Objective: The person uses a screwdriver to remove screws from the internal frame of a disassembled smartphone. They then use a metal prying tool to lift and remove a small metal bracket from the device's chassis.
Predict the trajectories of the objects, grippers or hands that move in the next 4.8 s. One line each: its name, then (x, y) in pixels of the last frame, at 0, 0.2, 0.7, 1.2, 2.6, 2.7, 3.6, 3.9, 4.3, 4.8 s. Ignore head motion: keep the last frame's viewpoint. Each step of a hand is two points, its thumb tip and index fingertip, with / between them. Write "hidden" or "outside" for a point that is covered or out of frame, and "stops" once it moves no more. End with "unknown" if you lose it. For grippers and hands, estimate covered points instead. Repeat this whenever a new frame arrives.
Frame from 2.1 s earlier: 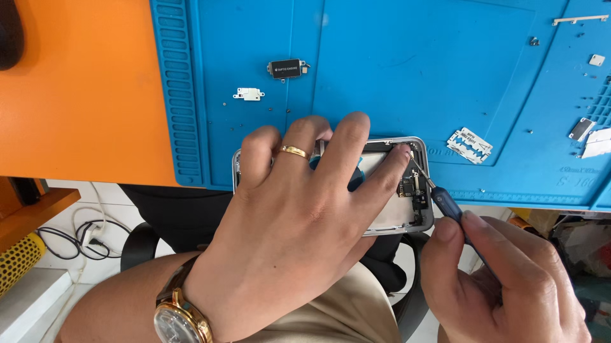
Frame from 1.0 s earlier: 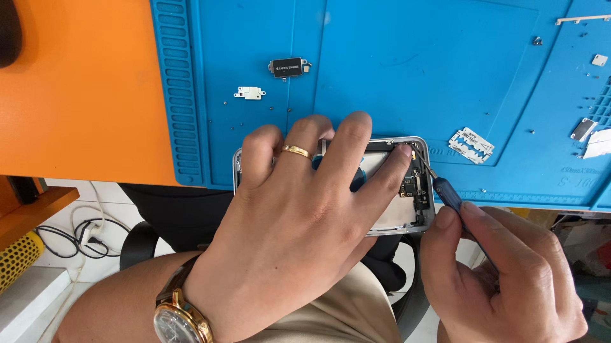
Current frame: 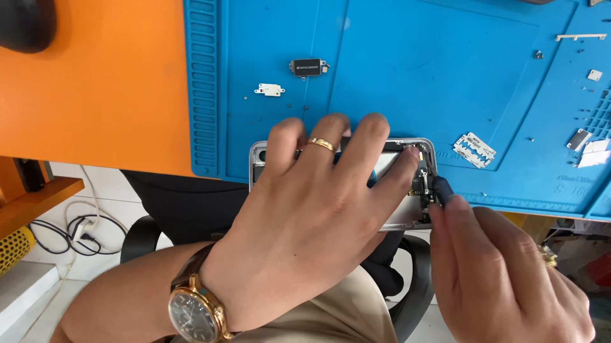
silver smartphone chassis: (351, 185) (345, 184) (342, 183) (342, 183) (372, 177) stops
dark blue precision screwdriver: (443, 191) (440, 190) (456, 204) (457, 204) outside outside (559, 188) (513, 193) (536, 202) (531, 221)
left hand: (379, 177)/(407, 150) (381, 172)/(397, 153) (393, 167)/(383, 166) (393, 169)/(388, 158) (374, 232)/(438, 155) (374, 229)/(440, 155) (377, 234)/(434, 152) (380, 228)/(433, 151) stops
right hand: (429, 214)/(455, 204) (422, 213)/(458, 197) (452, 210)/(485, 183) (469, 212)/(500, 186) outside outside (546, 192)/(552, 172) (488, 214)/(500, 190) (513, 216)/(531, 193) (512, 247)/(515, 219)

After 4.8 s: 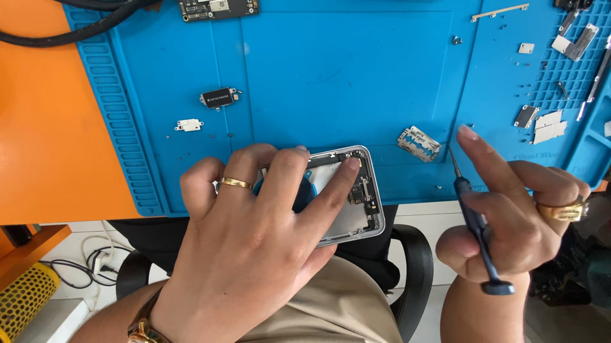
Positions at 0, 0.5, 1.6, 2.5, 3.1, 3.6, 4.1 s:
dark blue precision screwdriver: (473, 214) (501, 198) (457, 197) (447, 204) (448, 210) (447, 210) (451, 214)
right hand: (449, 246)/(465, 212) (500, 202)/(492, 177) (438, 228)/(433, 192) (428, 191)/(417, 200) (425, 196)/(414, 206) (424, 196)/(414, 206) (426, 201)/(425, 212)

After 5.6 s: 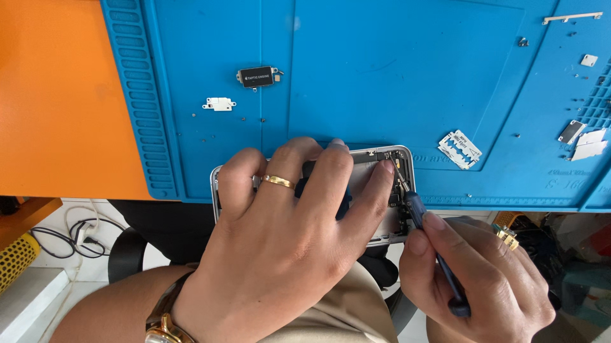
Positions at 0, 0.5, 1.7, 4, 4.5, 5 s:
silver smartphone chassis: (323, 201) (318, 203) (294, 210) (457, 278) outside (418, 199)
left hand: (370, 187)/(386, 166) (369, 182)/(383, 167) (362, 185)/(367, 169) (400, 207)/(479, 234) (460, 319)/(535, 330) (354, 170)/(517, 178)

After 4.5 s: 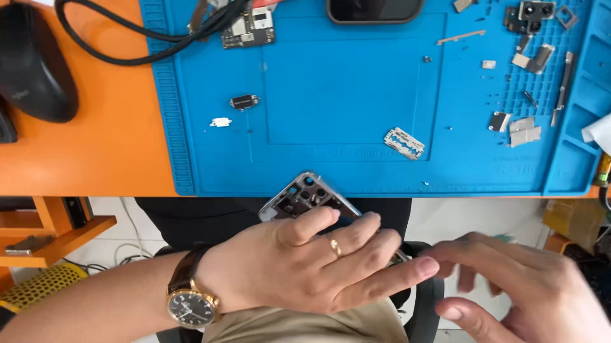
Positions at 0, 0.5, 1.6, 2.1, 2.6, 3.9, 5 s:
silver smartphone chassis: (320, 214) (321, 161) (282, 119) (282, 119) (282, 119) (284, 122) (279, 119)
black Taptic Engine module: (243, 102) (243, 102) (243, 102) (243, 102) (236, 99) (281, 193) (281, 193)
left hand: (390, 274)/(430, 263) (291, 154)/(350, 123) (170, 80)/(177, 96) (211, 92)/(194, 91) (218, 83)/(201, 95) (235, 218)/(262, 200) (233, 211)/(261, 198)
right hand: (430, 296)/(428, 253) (376, 229)/(362, 217) (303, 230)/(317, 218) (326, 225)/(334, 213) (335, 218)/(339, 216) (323, 219)/(326, 201) (274, 192)/(284, 184)

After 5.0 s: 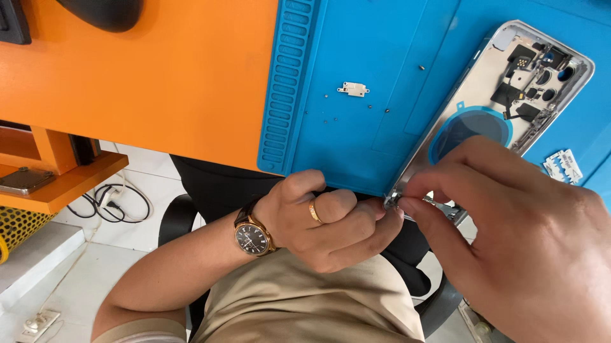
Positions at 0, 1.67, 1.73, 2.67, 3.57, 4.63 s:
silver smartphone chassis: (487, 124) (492, 133) (493, 134) (496, 138) (447, 126) (500, 150)
black Taptic Engine module: (409, 202) (409, 202) (409, 202) (421, 206) (540, 199) (540, 199)
left hand: (375, 224)/(401, 210) (388, 206)/(407, 213) (388, 205)/(407, 216) (390, 213)/(409, 213) (382, 211)/(388, 208) (394, 227)/(412, 224)

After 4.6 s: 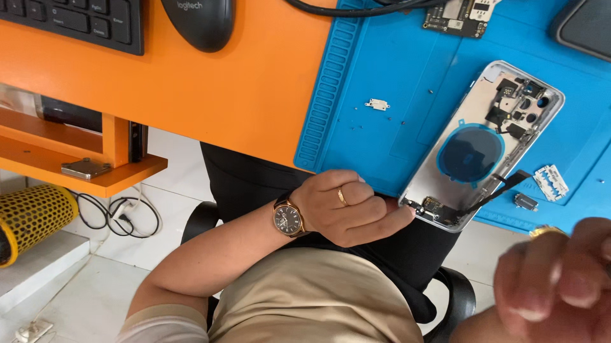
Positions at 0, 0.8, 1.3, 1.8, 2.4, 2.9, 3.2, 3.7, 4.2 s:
silver smartphone chassis: (481, 147) (469, 138) (428, 207) (483, 145) (479, 144) stops
small silver metal bracket: (378, 105) (378, 105) hidden hidden (407, 211) (406, 211) (404, 210) (408, 210) (411, 213)
grey metal screwdriver: hidden (473, 182) (481, 216) (487, 240) (447, 227) (453, 232) (448, 230) (453, 233) (455, 233)
left hand: (398, 211)/(413, 208) (384, 205)/(398, 202) (393, 198)/(409, 207) (399, 203)/(411, 210) (390, 217)/(405, 213) (388, 206)/(400, 214) (391, 210)/(400, 212) (387, 210)/(400, 213) (392, 204)/(398, 211)
right hand: outside/(604, 251) (480, 165)/(476, 165) unknown

